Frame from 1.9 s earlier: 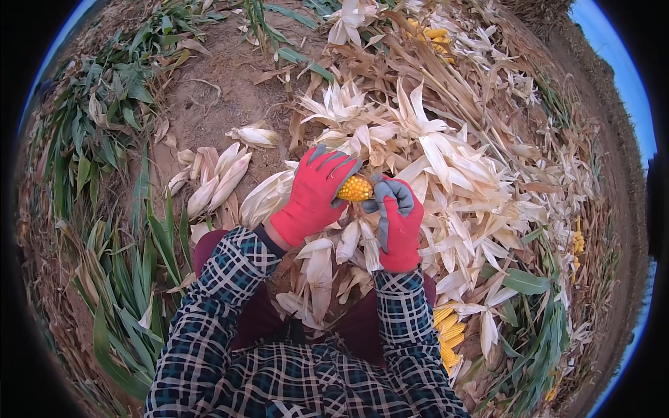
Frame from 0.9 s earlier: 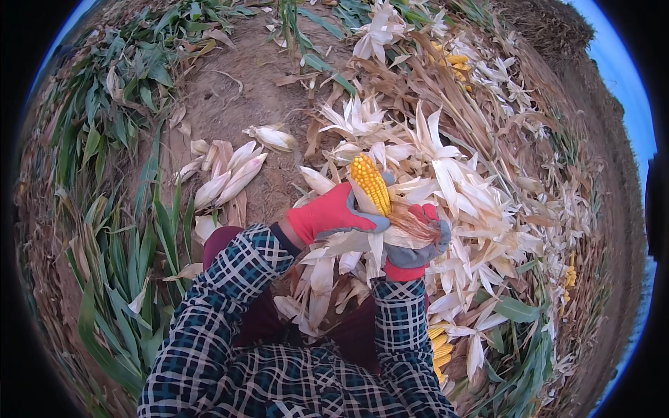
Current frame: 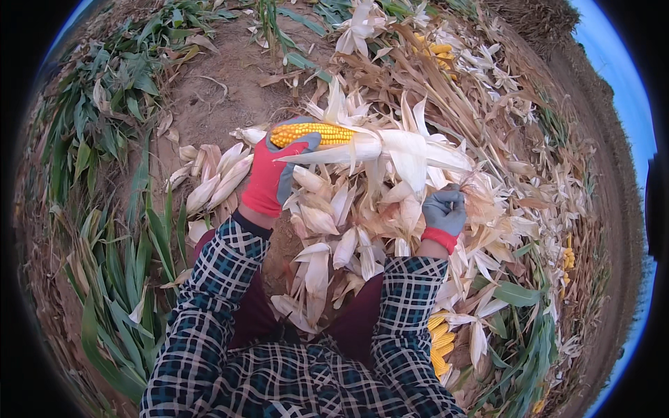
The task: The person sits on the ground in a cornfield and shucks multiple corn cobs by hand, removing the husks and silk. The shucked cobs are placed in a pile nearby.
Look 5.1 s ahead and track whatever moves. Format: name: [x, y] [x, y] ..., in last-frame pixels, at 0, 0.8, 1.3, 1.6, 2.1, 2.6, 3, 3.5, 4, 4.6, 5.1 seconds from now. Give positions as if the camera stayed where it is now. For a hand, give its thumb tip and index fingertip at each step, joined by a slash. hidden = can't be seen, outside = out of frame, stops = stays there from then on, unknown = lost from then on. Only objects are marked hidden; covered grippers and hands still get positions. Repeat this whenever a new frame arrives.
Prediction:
yellow corn cob with pale husk: [316, 137] [384, 224] [325, 245] [356, 225] [338, 229] [306, 181] [304, 186] [326, 243] [313, 184] [305, 186] [305, 204]
left hand: [305, 136]/[305, 123] [361, 226]/[363, 163] [289, 119]/[299, 124] [314, 141]/[319, 140] [351, 175]/[349, 182] [281, 117]/[297, 119] [288, 127]/[299, 131] [371, 203]/[375, 190] [287, 120]/[301, 123] [287, 118]/[309, 136] [306, 132]/[322, 151]
right hand: [459, 195]/[458, 192] [428, 182]/[404, 171] [333, 212]/[315, 217] [385, 189]/[356, 189] [330, 211]/[349, 184] [355, 203]/[359, 177] [322, 222]/[332, 213] [425, 178]/[416, 173] [322, 215]/[337, 189] [318, 221]/[319, 201] [334, 228]/[330, 234]

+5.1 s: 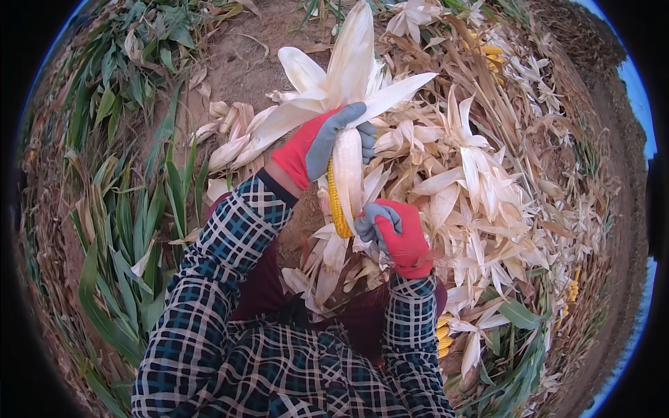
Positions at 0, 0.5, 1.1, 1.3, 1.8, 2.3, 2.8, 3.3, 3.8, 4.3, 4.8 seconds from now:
yellow corn cob with pale husk: [345, 182] [347, 169] [342, 169] [342, 168] [351, 210] [345, 162] [349, 184] [358, 190] [336, 195] [409, 201] [375, 159]
left hand: [360, 105]/[373, 129] [350, 93]/[368, 115] [332, 83]/[363, 104] [334, 83]/[362, 105] [394, 175]/[398, 178] [341, 89]/[353, 107] [370, 118]/[378, 134] [380, 135]/[388, 150] [321, 80]/[329, 84] [301, 72]/[315, 79] [396, 166]/[391, 135]
right hand: [372, 214]/[365, 219] [351, 215]/[368, 183] [363, 211]/[369, 201] [364, 209]/[368, 205] [468, 194]/[459, 195] [377, 196]/[387, 173] [428, 194]/[412, 205] [423, 182]/[429, 156] [333, 224]/[333, 211] [404, 221]/[387, 226] [357, 194]/[366, 174]

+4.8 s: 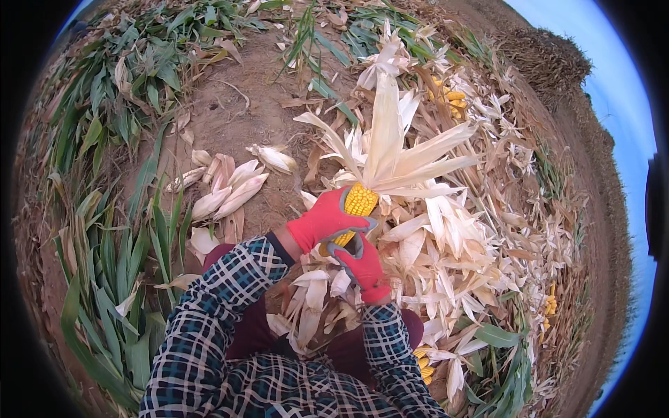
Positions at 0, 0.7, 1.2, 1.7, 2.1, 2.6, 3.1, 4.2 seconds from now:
yellow corn cob with pale husk: [351, 216] [363, 200] [355, 207] [367, 216] [368, 214] [372, 226] [365, 255] [359, 205]
left hand: [370, 223]/[365, 196] [378, 195]/[378, 186] [367, 213]/[363, 191] [372, 233]/[365, 201] [376, 231]/[366, 206] [381, 246]/[372, 219] [381, 268]/[376, 244] [367, 186]/[366, 182]
right hand: [337, 247]/[343, 228] [340, 244]/[344, 227] [405, 211]/[420, 196] [412, 212]/[421, 203] [392, 215]/[421, 196] [383, 219]/[400, 201] [451, 222]/[426, 246] [346, 234]/[347, 229]

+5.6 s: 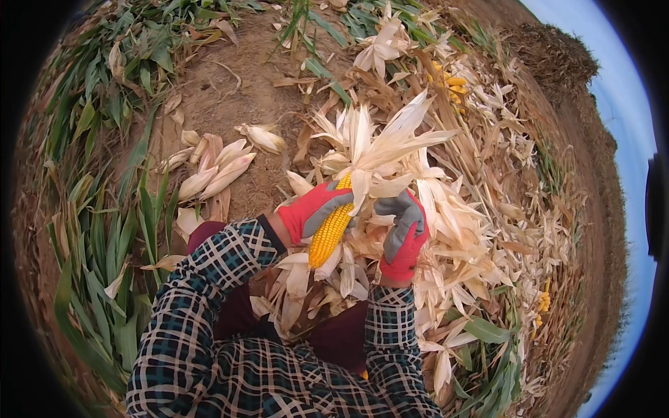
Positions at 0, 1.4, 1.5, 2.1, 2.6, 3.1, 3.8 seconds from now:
yellow corn cob with pale husk: [332, 223] [340, 246] [340, 253] [332, 200] [329, 190] [339, 219] [341, 253]
left hand: [359, 194]/[365, 196] [364, 257]/[368, 232] [365, 260]/[371, 245] [343, 171]/[357, 174] [348, 181]/[350, 170] [360, 219]/[368, 210] [361, 256]/[369, 255]
right hand: [402, 208]/[403, 191] [437, 207]/[417, 233] [438, 209]/[424, 237] [418, 207]/[392, 190] [330, 216]/[346, 201] [364, 209]/[399, 186] [436, 206]/[423, 240]

